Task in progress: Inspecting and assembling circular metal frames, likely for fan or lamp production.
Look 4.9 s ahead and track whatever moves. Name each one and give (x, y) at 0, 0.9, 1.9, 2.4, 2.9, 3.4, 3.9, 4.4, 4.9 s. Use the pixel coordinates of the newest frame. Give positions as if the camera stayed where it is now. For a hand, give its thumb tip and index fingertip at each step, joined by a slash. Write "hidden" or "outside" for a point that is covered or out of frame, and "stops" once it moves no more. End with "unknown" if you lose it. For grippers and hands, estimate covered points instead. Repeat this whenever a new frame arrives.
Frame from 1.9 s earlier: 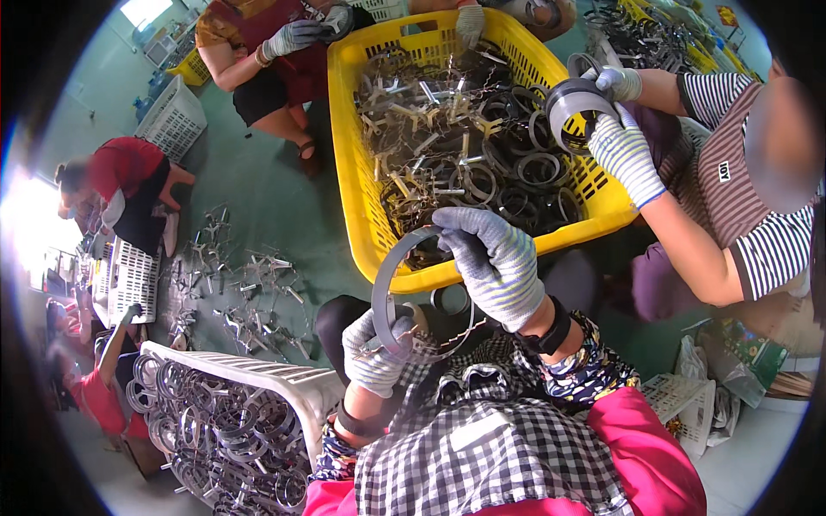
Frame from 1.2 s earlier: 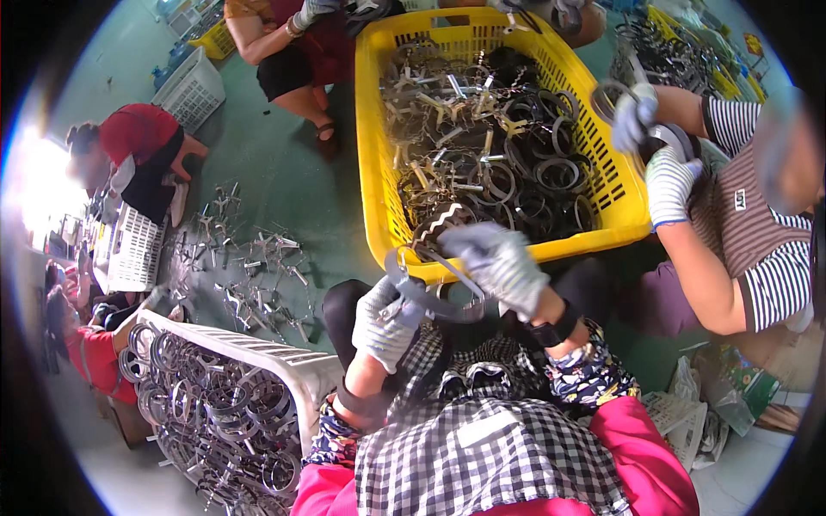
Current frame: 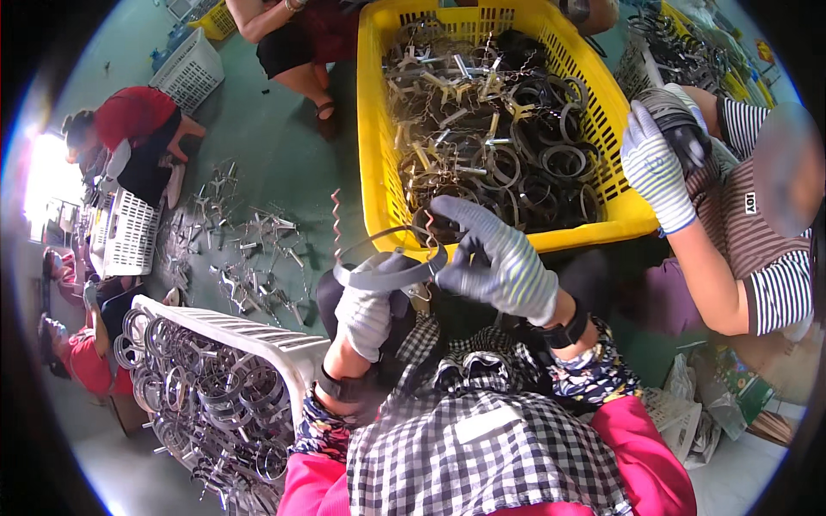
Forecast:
three-pronged metal holder with wavy wires: (385, 277) (339, 273) (403, 315) (397, 299) (391, 292) (370, 289) (372, 295) (354, 290) (368, 281)
gray metal ring: (390, 258) (343, 264) (404, 290) (393, 286) (382, 282) (374, 280) (375, 288) (360, 290) (374, 285)
dark metal ring: hidden hidden (447, 253) (423, 273) (397, 268) (372, 250) (369, 261) (359, 267) (371, 258)
left hand: (401, 264)/(409, 259) (346, 258)/(367, 264) (419, 286)/(420, 271) (412, 278)/(407, 259) (395, 271)/(400, 260) (379, 276)/(391, 279) (387, 288)/(400, 281) (386, 292)/(390, 278) (394, 273)/(399, 271)
right hand: (436, 279)/(430, 220) (474, 210)/(472, 208) (484, 214)/(481, 188) (458, 243)/(457, 213) (417, 310)/(405, 274) (445, 273)/(427, 256) (408, 302)/(395, 248) (519, 205)/(513, 205) (534, 179)/(530, 160)

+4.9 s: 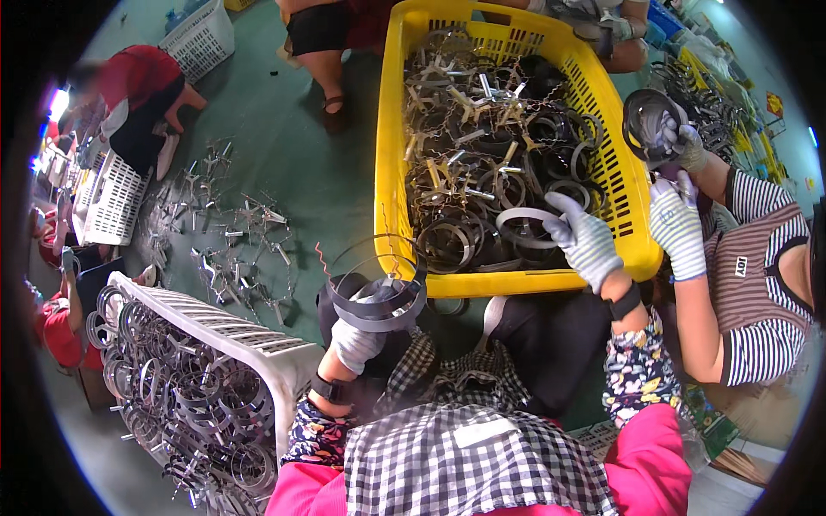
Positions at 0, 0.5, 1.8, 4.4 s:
three-pronged metal holder with wavy wires: (370, 299) (403, 335) hidden hidden
gray metal ring: (377, 304) (401, 327) hidden hidden
dark metal ring: (377, 276) (421, 312) hidden hidden
silver metal ring: (532, 227) (460, 305) hidden hidden
left hand: (400, 295)/(403, 292) (418, 316)/(412, 297) (138, 364)/(134, 359) (357, 279)/(357, 262)
right hand: (551, 220)/(548, 200) (504, 266)/(488, 259) (481, 288)/(469, 283) (539, 103)/(540, 96)

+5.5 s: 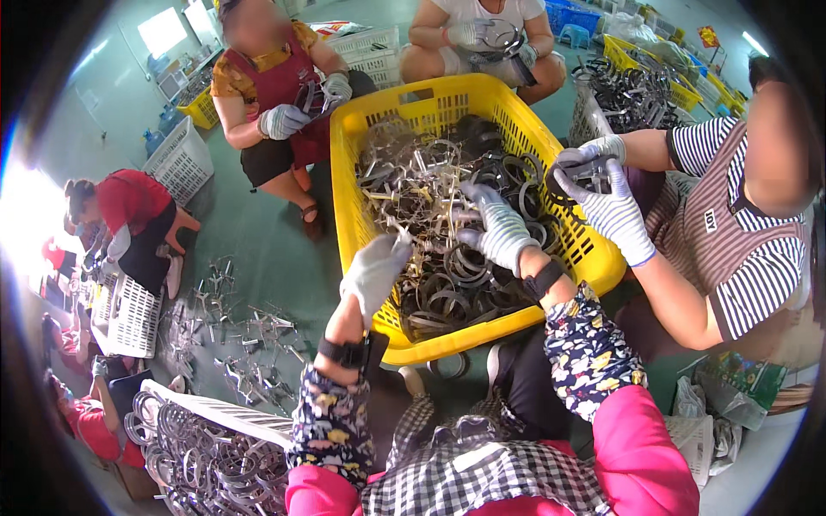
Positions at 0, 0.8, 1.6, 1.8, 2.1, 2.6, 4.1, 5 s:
three-pronged metal holder with wavy wires: (403, 236) (334, 355) (337, 331) (360, 303) (382, 311) (374, 296) (416, 362) (401, 358)
gray metal ring: hidden hidden (406, 295) (416, 290) (445, 304) (462, 258) (447, 300) (396, 339)
left hand: (408, 245)/(396, 246) (353, 356)/(344, 336) (358, 317)/(356, 302) (381, 297)/(376, 277) (413, 308)/(404, 284) (397, 291)/(396, 276) (439, 350)/(406, 305) (411, 337)/(390, 307)
right hand: (467, 219)/(464, 196) (438, 319)/(442, 315) (445, 312)/(441, 307) (442, 313)/(437, 303) (449, 277)/(445, 258) (464, 242)/(457, 236) (452, 258)/(445, 249) (414, 379)/(408, 357)

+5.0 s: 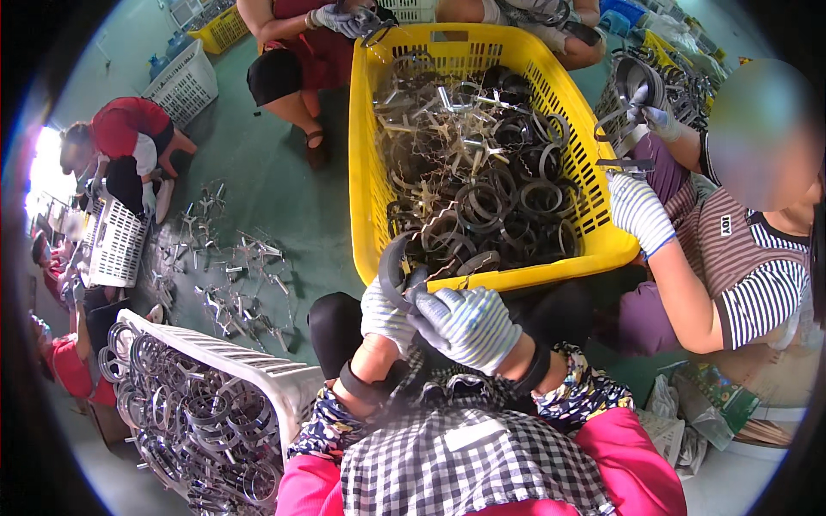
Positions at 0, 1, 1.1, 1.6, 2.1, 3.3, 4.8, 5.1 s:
three-pronged metal holder with wavy wires: (403, 297) (400, 287) (397, 284) (361, 290) (326, 292) (381, 295) (400, 310) (393, 312)
gray metal ring: (403, 273) (402, 271) (397, 269) (360, 278) (328, 283) (391, 287) (398, 305) (396, 307)
dark metal ring: hidden hidden hidden hidden hidden (485, 264) (426, 282) (404, 290)
left hand: (418, 275)/(399, 238) (415, 274)/(425, 269) (412, 271)/(426, 273) (366, 267)/(386, 271) (333, 275)/(360, 257) (407, 281)/(392, 254) (428, 292)/(409, 262) (413, 303)/(408, 285)
right hand: (419, 321)/(417, 294) (424, 312)/(425, 245) (422, 309)/(423, 248) (451, 253)/(451, 226) (442, 262)/(440, 259) (504, 255)/(497, 235) (441, 322)/(436, 296) (454, 316)/(460, 284)

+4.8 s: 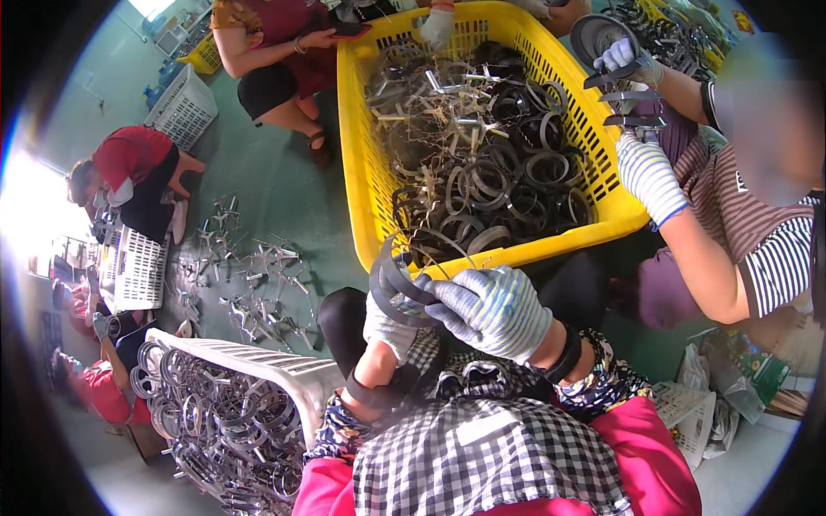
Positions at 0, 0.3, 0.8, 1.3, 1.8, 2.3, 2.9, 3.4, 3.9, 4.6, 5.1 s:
three-pronged metal holder with wavy wires: (403, 299) (400, 301) (384, 308) (356, 307) (352, 307) (343, 297) (383, 308) (381, 310) (385, 313) (387, 314) (294, 324)
gray metal ring: (400, 294) (403, 296) (388, 300) (350, 305) (352, 305) (344, 292) (388, 307) (383, 310) (386, 313) (387, 314) (289, 311)
dark metal ring: (423, 268) (409, 278) (385, 272) (353, 290) (350, 287) (324, 275) (397, 291) (392, 291) (396, 295) (395, 297) (273, 294)
silver metal ring: hidden hidden hidden hidden hidden (483, 190) (412, 265) (413, 257) (410, 268) (404, 276) (256, 276)
left hand: (429, 278)/(407, 250) (420, 290)/(413, 273) (418, 316)/(418, 293) (391, 314)/(379, 286) (381, 302)/(379, 277) (335, 284)/(370, 280) (403, 290)/(382, 265) (400, 290)/(383, 270) (397, 296)/(382, 272) (402, 293)/(381, 265) (306, 322)/(302, 307)
right hand: (439, 308)/(429, 282) (447, 301)/(448, 268) (440, 308)/(441, 240) (455, 193)/(456, 189) (470, 191)/(471, 189) (500, 178)/(500, 200) (451, 222)/(439, 214) (447, 222)/(438, 214) (450, 226)/(442, 216) (427, 233)/(419, 225) (455, 220)/(449, 218)

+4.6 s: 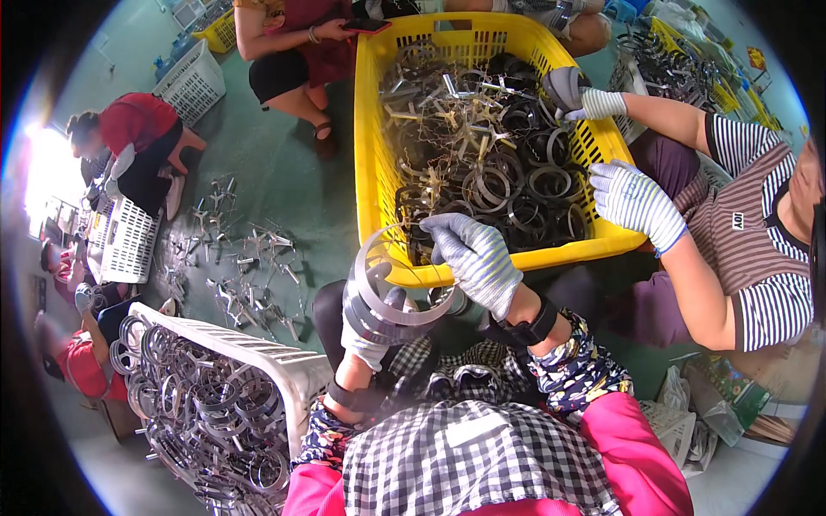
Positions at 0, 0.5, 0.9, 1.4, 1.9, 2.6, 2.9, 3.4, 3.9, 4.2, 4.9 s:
three-pronged metal holder with wavy wires: (385, 310) (287, 312) hidden hidden hidden hidden hidden hidden hidden hidden hidden
gray metal ring: (385, 310) (284, 299) hidden hidden hidden hidden hidden hidden hidden hidden hidden
dark metal ring: (394, 294) (268, 279) hidden hidden hidden hidden hidden hidden hidden hidden hidden
silver metal ring: (407, 273) (254, 259) hidden hidden hidden hidden hidden hidden hidden hidden hidden
three-pronged metal holder with wavy wires: hidden hidden hidden hidden (441, 194) (438, 188) (414, 73) (389, 137) (321, 264) stops
brass-colored three-pronged holder: hidden hidden hidden hidden hidden hidden hidden hidden (490, 161) (429, 169) (461, 36)
left hand: (402, 290)/(383, 261) (300, 311)/(298, 295) (152, 374)/(154, 365) (165, 331)/(168, 318) (344, 261)/(353, 245) (435, 225)/(414, 187) (434, 92)/(414, 87) (399, 134)/(409, 136) (328, 261)/(342, 256) (310, 259)/(343, 255) (321, 253)/(343, 246)
right hand: (436, 232)/(428, 224) (462, 223)/(456, 220) (450, 259)/(441, 246) (490, 171)/(484, 176) (438, 185)/(457, 185) (481, 155)/(469, 172) (504, 36)/(490, 46) (464, 161)/(469, 152) (425, 214)/(429, 202) (437, 139)/(436, 144) (443, 147)/(443, 146)

